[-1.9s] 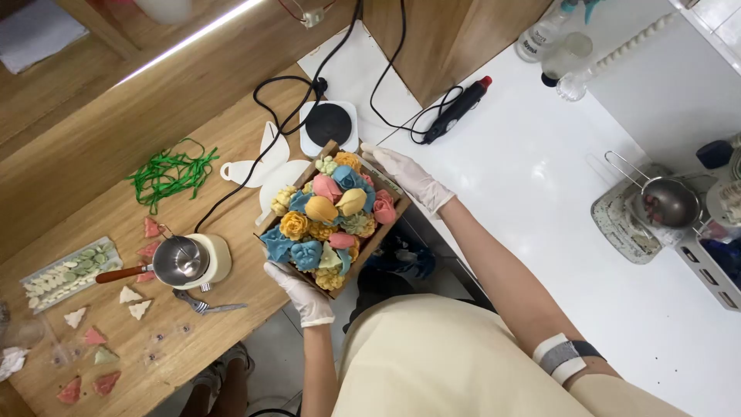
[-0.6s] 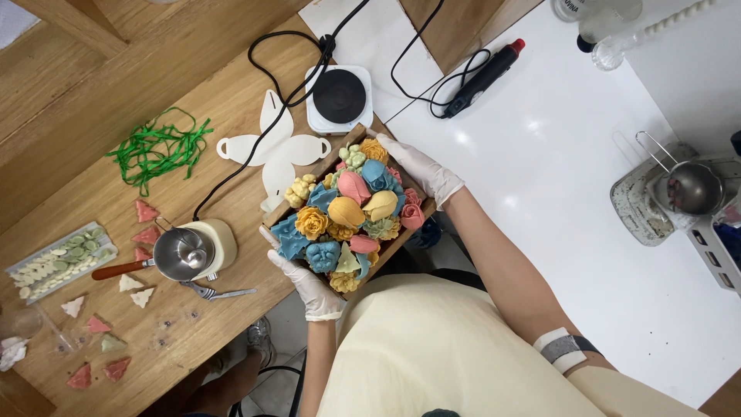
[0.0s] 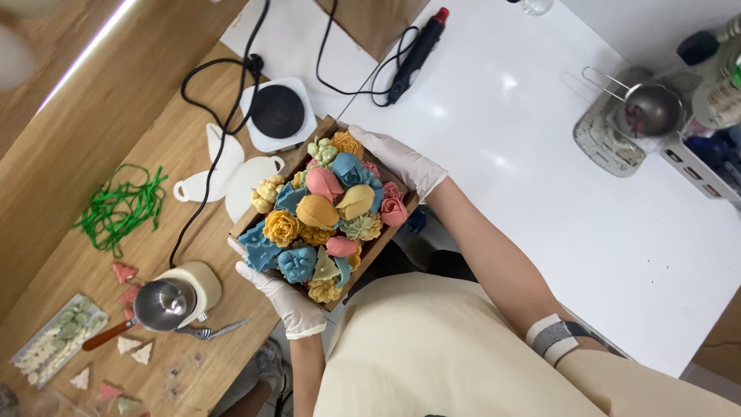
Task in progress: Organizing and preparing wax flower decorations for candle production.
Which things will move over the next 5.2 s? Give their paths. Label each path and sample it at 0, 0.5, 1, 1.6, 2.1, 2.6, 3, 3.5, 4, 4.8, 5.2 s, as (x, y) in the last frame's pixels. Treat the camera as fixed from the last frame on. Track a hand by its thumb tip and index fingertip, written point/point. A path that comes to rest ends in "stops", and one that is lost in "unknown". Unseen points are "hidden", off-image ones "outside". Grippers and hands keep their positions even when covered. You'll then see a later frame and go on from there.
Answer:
cardboard box of wax flowers: (324, 213) (422, 200) (522, 187) (532, 138) (516, 130) (524, 124) (527, 111) stops
blue wax rosebud: (351, 169) (351, 169) (351, 169) (351, 169) (351, 169) (351, 169) (351, 169) (609, 131) (658, 222) (675, 169) (657, 167)
left hand: (237, 264)/(235, 231) (344, 209)/(359, 187) (471, 148)/(479, 152) (514, 71)/(511, 84) (495, 66)/(487, 80) (520, 53)/(514, 58) (485, 60)/(486, 67) (503, 86)/(499, 93) (587, 153)/(570, 153) (578, 210)/(560, 202) (481, 232)/(475, 223)
right hand: (354, 127)/(338, 139) (497, 137)/(469, 130) (623, 158)/(602, 141) (611, 138)/(592, 135) (591, 136)/(580, 135) (593, 138)/(581, 138) (598, 133)/(616, 116) (616, 136)/(633, 111) (663, 223)/(665, 214) (690, 167)/(705, 162) (693, 199)/(700, 197)

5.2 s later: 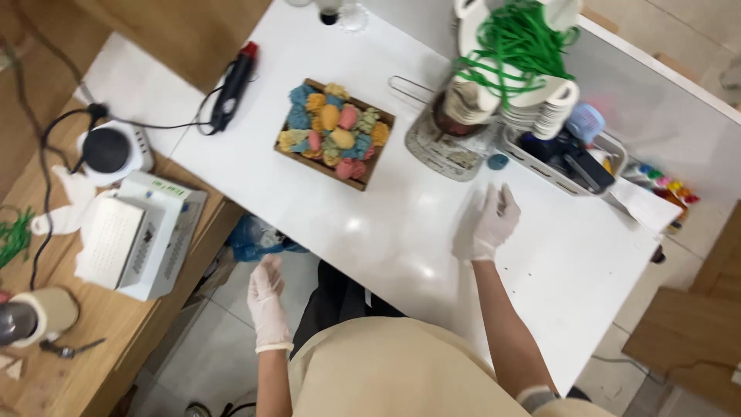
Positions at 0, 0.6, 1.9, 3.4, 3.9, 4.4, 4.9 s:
white machine with perforated metal top: (139, 237) (139, 237) (346, 271) (405, 256) (412, 259) (434, 248) (434, 248)
left hand: (258, 267)/(270, 255) (104, 323)/(134, 314) (298, 223)/(301, 236) (391, 245)/(395, 230) (397, 234)/(396, 227) (442, 125)/(437, 128) (450, 93)/(463, 67)
right hand: (492, 191)/(505, 186) (160, 191)/(163, 192) (424, 275)/(416, 288) (476, 257)/(471, 255) (482, 271)/(476, 267) (486, 272)/(479, 268) (492, 315)/(485, 308)

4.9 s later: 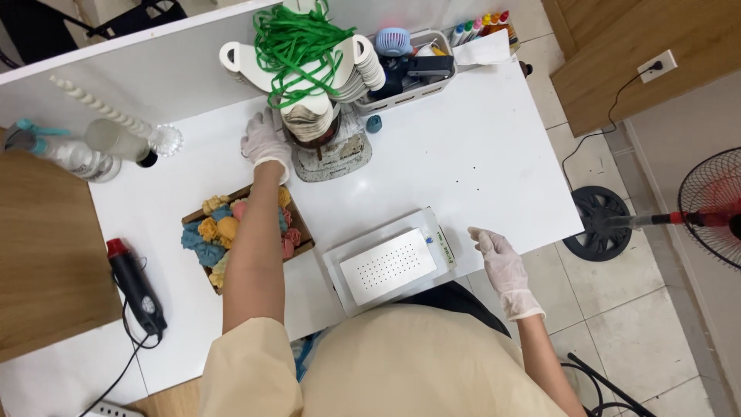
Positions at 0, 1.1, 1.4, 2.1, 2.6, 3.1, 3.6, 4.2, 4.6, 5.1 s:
steel melting pot with wire handle: (313, 125) (350, 174) (361, 173) (364, 191) (367, 203) (369, 208) (359, 232) (349, 235) (349, 235) (361, 235)
left hand: (281, 130)/(268, 106) (334, 211)/(327, 206) (355, 219)/(350, 213) unknown
right hand: (481, 232)/(473, 230) (442, 221)/(433, 218) (422, 200)/(409, 192) (396, 204)/(383, 199) (436, 238)/(418, 232) (435, 235)/(419, 231) (441, 220)/(427, 217) (352, 141)/(347, 131) (369, 168)/(378, 151) (403, 176)/(409, 165)

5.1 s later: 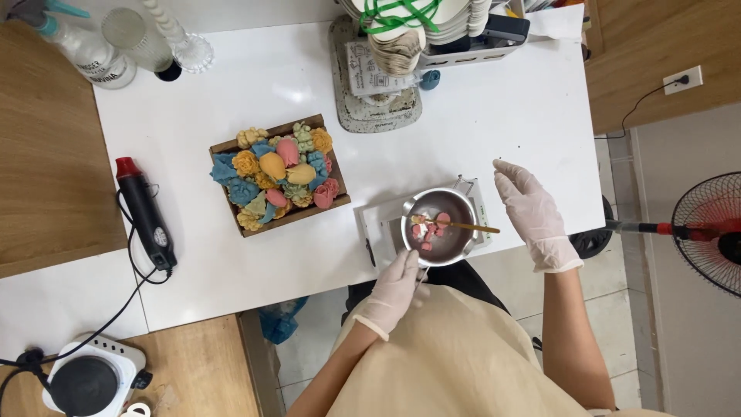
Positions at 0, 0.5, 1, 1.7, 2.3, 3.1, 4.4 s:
steel melting pot with wire handle: (439, 227) (383, 84) (372, 71) stops
pink wax tulip: (287, 152) (287, 152) (287, 152) (287, 152) (287, 152) (336, 133) (428, 96)
left hand: (414, 250)/(419, 254) (362, 112)/(374, 131) (359, 89)/(365, 95) (278, 180)/(286, 175) (249, 263)/(251, 250) (263, 246)/(267, 235) (355, 239)/(351, 229)
right hand: (498, 175)/(498, 163) (532, 147)/(525, 138) (531, 149)/(524, 144) (469, 163)/(459, 155) (286, 150)/(260, 136) (334, 149)/(330, 117) (418, 103)/(426, 92)

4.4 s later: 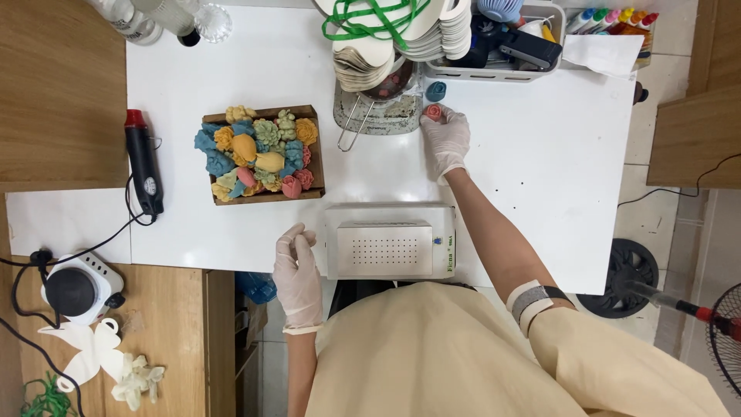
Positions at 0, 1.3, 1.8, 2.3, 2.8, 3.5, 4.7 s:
pink wax rosebud: (291, 186) (300, 179) (392, 156) (465, 100) (452, 91) stops
left hand: (301, 240)/(304, 228) (267, 227)/(275, 219) (304, 214)/(311, 210) (388, 210)/(390, 200) (376, 216)/(377, 207) (375, 215)/(376, 208) (292, 168)/(255, 165)
right hand: (421, 118)/(435, 108) (293, 191)/(314, 180) (383, 173)/(392, 156) (456, 106)/(468, 89) (443, 98)/(456, 79) (442, 101)/(457, 83) (428, 196)/(442, 173)

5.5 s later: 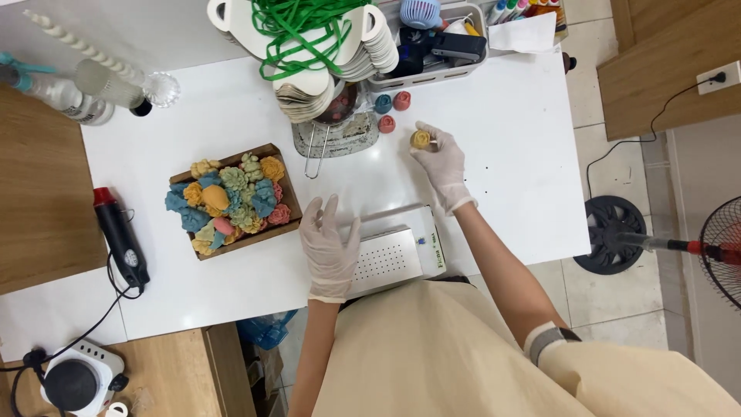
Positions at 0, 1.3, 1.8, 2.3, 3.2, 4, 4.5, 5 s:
pale yellow wax tulip: (420, 139) (400, 124) stops
orange-yellow wax tulip: (215, 197) (215, 197) (213, 189) (323, 209) (426, 106) (415, 101) stops
left hand: (358, 222)/(334, 198) (314, 241)/(282, 226) (232, 181)/(200, 174) (311, 196)/(315, 204) (483, 312)/(447, 256) (415, 331)/(389, 314) (300, 303)/(297, 307) (209, 239)/(190, 232)
right hand: (411, 151)/(418, 126) (412, 142)/(433, 116) (421, 184)/(435, 162) (383, 222)/(398, 179) (415, 119)/(424, 102) (406, 111)/(416, 94) (434, 122)/(447, 101) (389, 179)/(397, 163)

